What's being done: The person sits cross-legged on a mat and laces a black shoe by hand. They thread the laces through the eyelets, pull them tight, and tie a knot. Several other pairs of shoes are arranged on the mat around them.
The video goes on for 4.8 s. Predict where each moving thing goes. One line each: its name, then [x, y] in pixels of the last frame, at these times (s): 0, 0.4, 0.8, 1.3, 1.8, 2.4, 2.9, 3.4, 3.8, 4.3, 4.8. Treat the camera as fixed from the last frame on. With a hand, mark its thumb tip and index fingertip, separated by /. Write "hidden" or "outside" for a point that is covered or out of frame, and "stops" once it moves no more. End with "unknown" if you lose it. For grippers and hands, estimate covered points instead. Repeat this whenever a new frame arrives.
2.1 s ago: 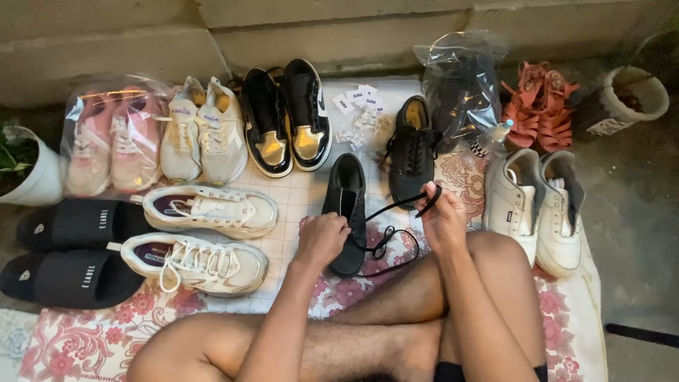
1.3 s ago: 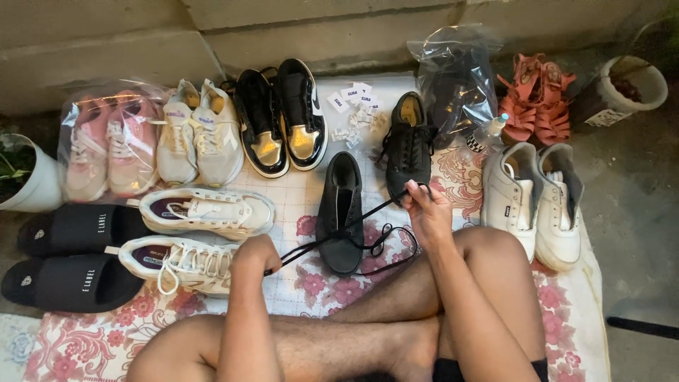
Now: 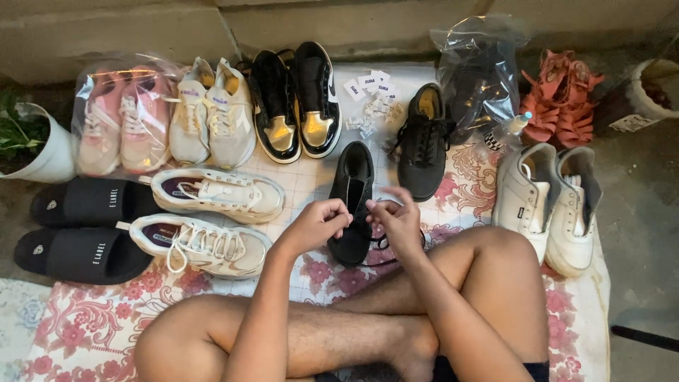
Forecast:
black shoelace: [363, 223] [360, 216] [358, 215] [359, 220] [358, 216] [358, 215] [357, 216] [351, 220] [353, 222] [330, 231] [341, 231]
left hand: [348, 218]/[346, 231] [346, 213]/[344, 224] [338, 212]/[339, 221] [342, 213]/[348, 212] [347, 219]/[353, 212] [347, 223]/[353, 213] [345, 221]/[356, 216] [345, 219]/[347, 225] [343, 216]/[345, 221] [300, 206]/[307, 204] [299, 206]/[306, 205]
right hand: [370, 205]/[382, 190] [365, 211]/[366, 201] [371, 219]/[368, 211] [370, 224]/[369, 210] [366, 221]/[366, 209] [366, 221]/[362, 211] [360, 219]/[361, 209] [355, 224]/[352, 210] [359, 224]/[358, 215] [355, 223]/[354, 216] [365, 251]/[375, 247]

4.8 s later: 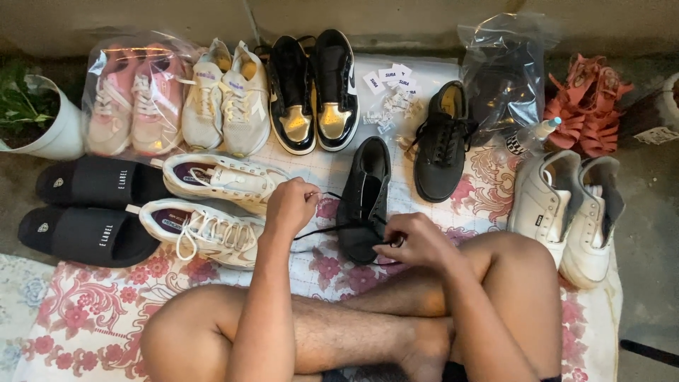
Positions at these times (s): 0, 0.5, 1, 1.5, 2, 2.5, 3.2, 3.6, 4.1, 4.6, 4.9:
black shoelace: [355, 225] [391, 228] [408, 229] [373, 226] [389, 228] [402, 229] [394, 221] [402, 221] [400, 219] [393, 219] [388, 217]
left hand: [314, 198]/[321, 196] [313, 201]/[318, 201] [321, 206]/[325, 207] [319, 204]/[324, 207] [308, 209]/[312, 214] [363, 213]/[366, 209] [292, 207]/[290, 202] [356, 203]/[361, 198] [359, 214]/[357, 215] [334, 209]/[328, 212] [311, 202]/[303, 208]
right hand: [380, 247]/[390, 244] [425, 213]/[427, 216] [350, 229]/[369, 240] [376, 235]/[373, 237] [430, 229]/[440, 248] [433, 225]/[443, 246] [442, 203]/[454, 226] [439, 203]/[454, 226] [437, 203]/[450, 227] [425, 199]/[434, 221] [405, 201]/[415, 220]

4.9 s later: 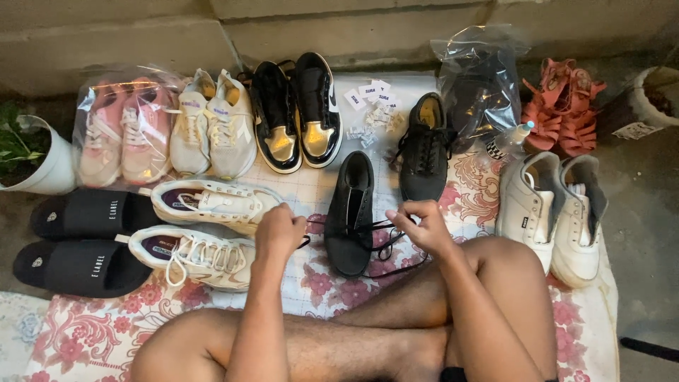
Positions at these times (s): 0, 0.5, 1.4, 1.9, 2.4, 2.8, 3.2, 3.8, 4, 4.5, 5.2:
black shoelace: [376, 231] [365, 233] [357, 231] [358, 233] [351, 234] [337, 231] [331, 236] [353, 229] [356, 228] [355, 225] [346, 230]
left hand: [299, 221]/[293, 228] [267, 222]/[263, 230] [349, 227]/[353, 223] [346, 229]/[345, 234] [331, 225]/[328, 232] [298, 224]/[293, 227] [288, 236]/[281, 241] [351, 228]/[354, 225] [352, 228]/[351, 228] [350, 227]/[348, 222] [315, 226]/[314, 231]
right hand: [390, 215]/[401, 233] [379, 214]/[393, 233] [374, 234]/[375, 230] [370, 233]/[375, 231] [367, 229]/[373, 234] [365, 221]/[375, 233] [366, 212]/[372, 233] [362, 215]/[373, 234] [362, 212]/[373, 231] [363, 212]/[362, 218] [368, 226]/[361, 221]

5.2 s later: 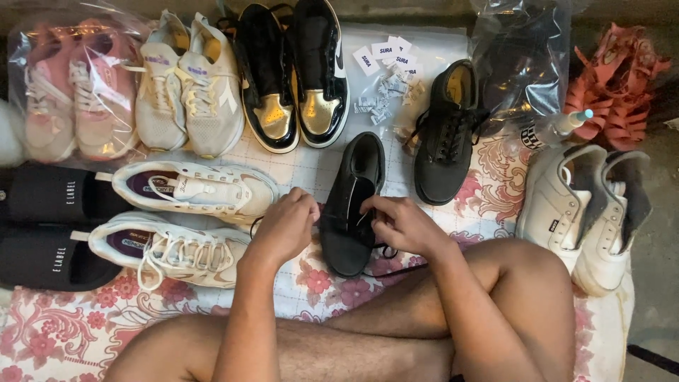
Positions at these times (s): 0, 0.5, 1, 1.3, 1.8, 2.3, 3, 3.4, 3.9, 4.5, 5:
black shoelace: [348, 225] [344, 226] [342, 229] [344, 232] [349, 236] [352, 238] [363, 258] [332, 273] [336, 282] [348, 248] [351, 249]
left hand: [311, 217]/[310, 222] [317, 197]/[321, 202] [308, 204]/[309, 205] [322, 227]/[322, 210] [349, 240]/[328, 207] [353, 250]/[331, 205] [346, 242]/[342, 241] [346, 240]/[346, 235] [345, 234]/[349, 233] [352, 233]/[348, 221] [356, 236]/[353, 220]
right hand: [375, 223]/[367, 216] [358, 242]/[368, 241] [361, 242]/[365, 245] [365, 232]/[362, 238] [366, 227]/[371, 245] [364, 225]/[365, 242] [384, 289]/[387, 292] [316, 331]/[313, 326] [340, 309]/[338, 295] [361, 252]/[374, 235] [363, 251]/[375, 234]

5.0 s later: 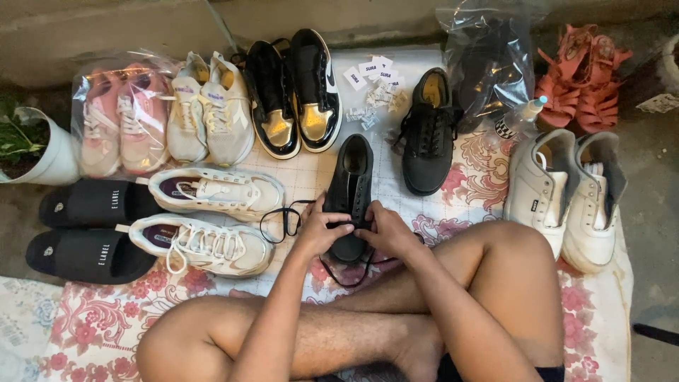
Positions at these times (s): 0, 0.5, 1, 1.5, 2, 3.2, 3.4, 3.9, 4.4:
left hand: [353, 224]/[352, 212] [353, 221]/[355, 216] [352, 222]/[354, 212] [350, 228]/[353, 219] [352, 222]/[349, 220] [341, 210]/[335, 211] [343, 209]/[336, 211] [343, 207]/[337, 211] [331, 231]/[327, 235]
right hand: [359, 235]/[370, 221] [359, 234]/[369, 220] [361, 232]/[371, 220] [361, 231]/[370, 219] [359, 235]/[369, 221] [344, 232]/[350, 225] [344, 228]/[349, 228] [346, 228]/[350, 226] [360, 230]/[366, 227]

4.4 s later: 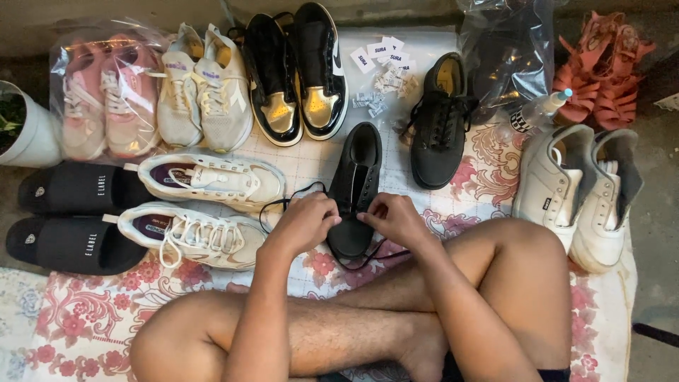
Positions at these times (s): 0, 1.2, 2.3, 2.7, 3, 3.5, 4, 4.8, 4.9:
black canvas shoe: [354, 191] [356, 189] [358, 180] [359, 171] [360, 175] [368, 175] stops
black shoelace: [349, 220] [351, 218] [351, 213] [350, 212] [353, 213] [364, 212] [409, 198] [422, 205] [407, 205]
left hand: [336, 220]/[331, 225] [347, 188]/[331, 193] [341, 199]/[338, 202] [346, 193]/[344, 199] [344, 208]/[335, 207] [365, 208]/[358, 218] [466, 258]/[460, 246] [457, 125]/[453, 119] [429, 141]/[420, 143]
right hand: [365, 220]/[372, 216] [358, 193]/[382, 188] [360, 198]/[390, 162] [358, 212]/[357, 192] [364, 202]/[370, 214] [366, 191]/[365, 215] [416, 165]/[402, 181] [462, 157]/[441, 179] [470, 140]/[449, 159]

